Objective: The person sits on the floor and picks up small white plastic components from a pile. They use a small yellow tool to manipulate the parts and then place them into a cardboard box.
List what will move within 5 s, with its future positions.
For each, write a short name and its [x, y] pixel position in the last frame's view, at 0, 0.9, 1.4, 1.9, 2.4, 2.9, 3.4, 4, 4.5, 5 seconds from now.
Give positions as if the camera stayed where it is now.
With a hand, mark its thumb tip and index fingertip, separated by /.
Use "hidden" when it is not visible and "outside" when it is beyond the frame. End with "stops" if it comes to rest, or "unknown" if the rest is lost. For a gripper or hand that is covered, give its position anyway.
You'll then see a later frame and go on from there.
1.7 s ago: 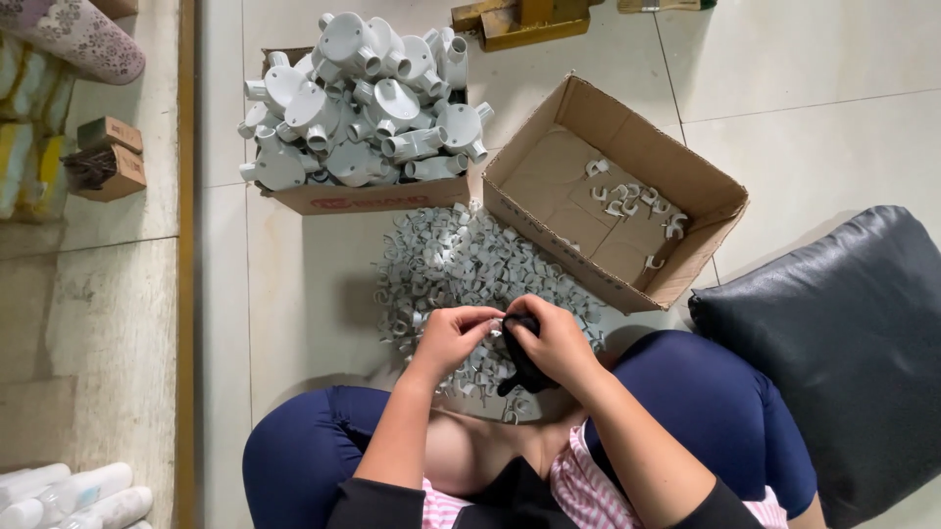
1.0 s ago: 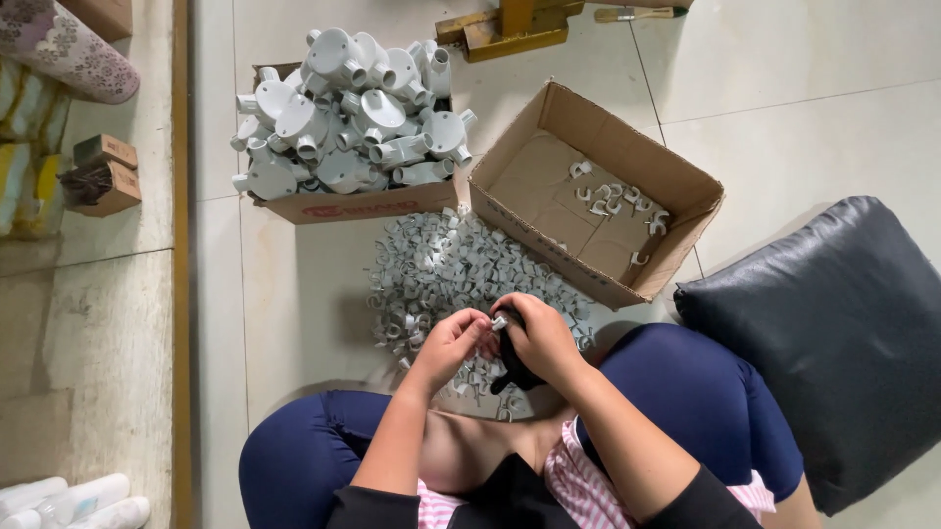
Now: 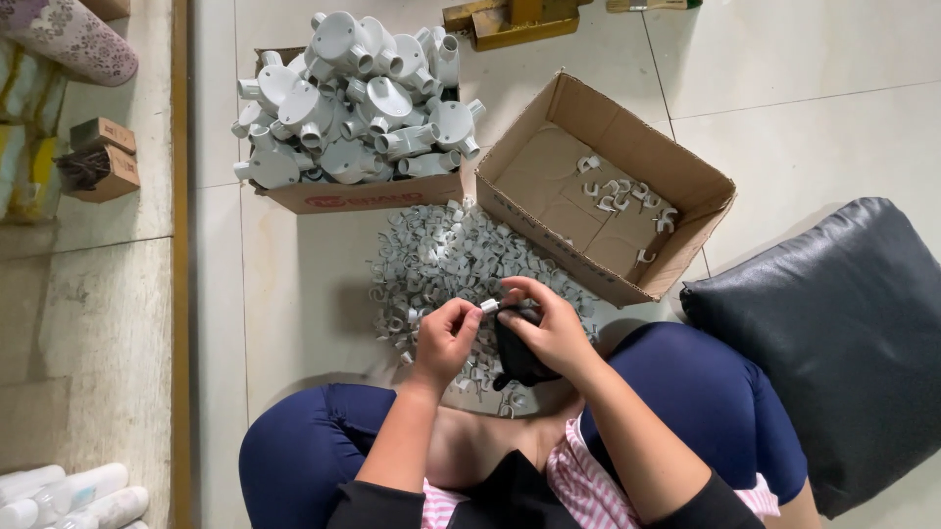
left hand: [476, 309]/[480, 324] [477, 314]/[481, 322] [496, 324]/[490, 332] [498, 324]/[493, 340] [474, 308]/[468, 313] [475, 317]/[475, 311] [497, 316]/[495, 311] [497, 319]/[503, 323] [499, 319]/[501, 322] [502, 328]/[508, 328]
right hand: [504, 318]/[502, 284] [522, 307]/[510, 295] [507, 321]/[512, 314] [513, 317]/[516, 307] [538, 292]/[537, 282] [519, 305]/[515, 295] [508, 306]/[499, 290] [513, 313]/[512, 299] stops

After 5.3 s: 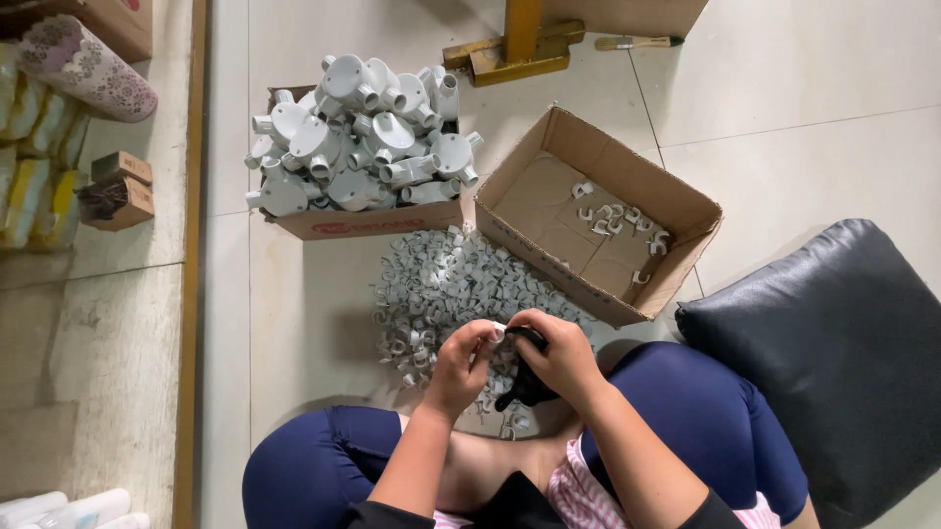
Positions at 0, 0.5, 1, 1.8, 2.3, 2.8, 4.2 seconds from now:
black cloth with a small yellow tip: [528, 375] [531, 373] [525, 370] [520, 367] [516, 369] stops
left hand: [494, 336]/[498, 339] [499, 339]/[501, 339] [494, 333]/[486, 331] [507, 343]/[498, 320] [495, 331]/[488, 313] [478, 319]/[493, 317] [486, 333]/[492, 331]
right hand: [518, 338]/[511, 324] [518, 332]/[515, 322] [515, 345]/[510, 333] [513, 342]/[514, 331] [505, 345]/[507, 334] [500, 346]/[498, 336] [502, 354]/[505, 345]

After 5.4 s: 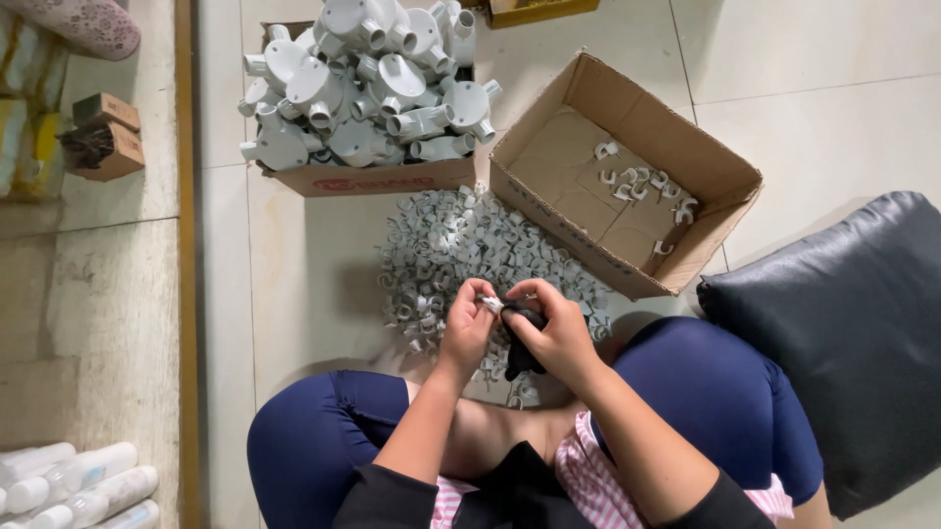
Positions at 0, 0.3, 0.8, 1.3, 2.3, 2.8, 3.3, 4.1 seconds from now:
small white plastic clip: [493, 304] [497, 306] [500, 303] [496, 300] [499, 302] [508, 302] [508, 308] [513, 309]
left hand: [493, 300]/[493, 297] [498, 306]/[495, 304] [497, 301]/[498, 298] [500, 301]/[506, 287] [516, 305]/[513, 284] [517, 308]/[520, 284] [510, 316]/[515, 328] [507, 309]/[518, 287]
right hand: [511, 313]/[509, 296] [506, 312]/[506, 301] [509, 304]/[492, 307] [501, 301]/[488, 303] [501, 318]/[490, 315] [528, 304]/[524, 294] [522, 315]/[512, 301] [536, 301]/[528, 287]

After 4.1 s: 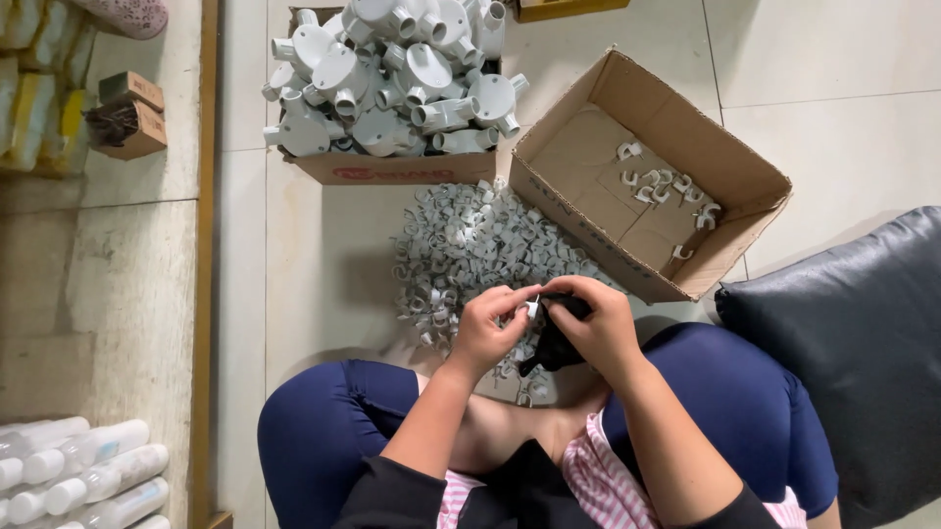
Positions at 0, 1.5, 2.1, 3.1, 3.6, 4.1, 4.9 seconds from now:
black cloth with a small yellow tip: [554, 338] [544, 343] [541, 343] [583, 303] [580, 313] [570, 323] [564, 335]
small white plastic clip: [531, 309] [523, 303] [522, 302] [648, 226] [666, 223] stops
left hand: [525, 308]/[536, 286] [522, 307]/[532, 278] [516, 310]/[530, 285] [492, 280]/[505, 267] [516, 316]/[501, 302] [516, 316]/[511, 308] [516, 296]/[513, 287]
right hand: [555, 301]/[547, 287] [541, 312]/[538, 308] [529, 325]/[527, 318] [633, 255]/[632, 233] [616, 276]/[616, 261] [577, 286]/[580, 274] [565, 301]/[562, 283]

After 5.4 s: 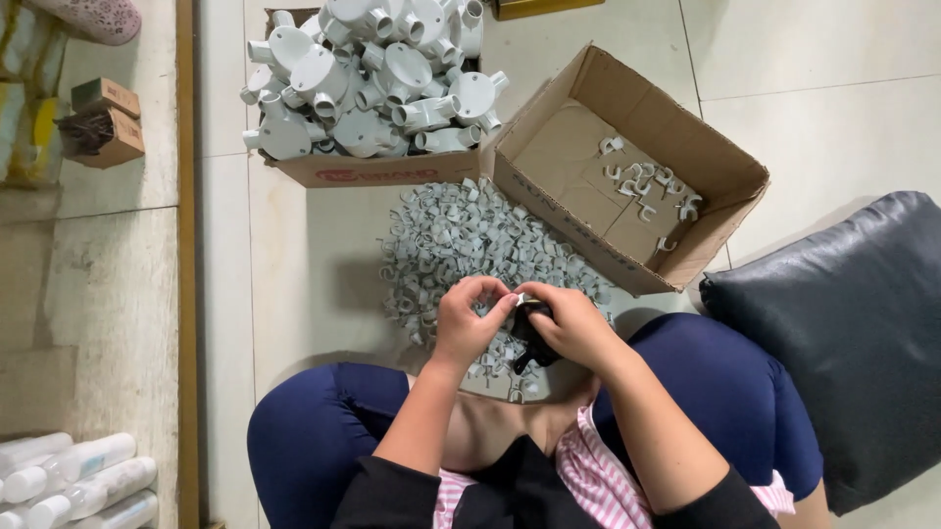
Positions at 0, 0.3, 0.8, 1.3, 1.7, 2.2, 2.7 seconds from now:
small white plastic clip: [519, 298] [512, 298] [499, 298] [503, 300] [505, 301] [514, 290] [512, 284]
left hand: [517, 297]/[510, 295] [510, 293]/[499, 321] [487, 283]/[476, 316] [510, 299]/[487, 328] [493, 287]/[482, 320] [498, 287]/[500, 319] [499, 290]/[504, 319]
right hand: [531, 313]/[515, 289] [526, 310]/[510, 293] [537, 312]/[514, 286] [525, 318]/[525, 304] [524, 327]/[524, 313] [510, 302]/[503, 278] [523, 283]/[510, 274]

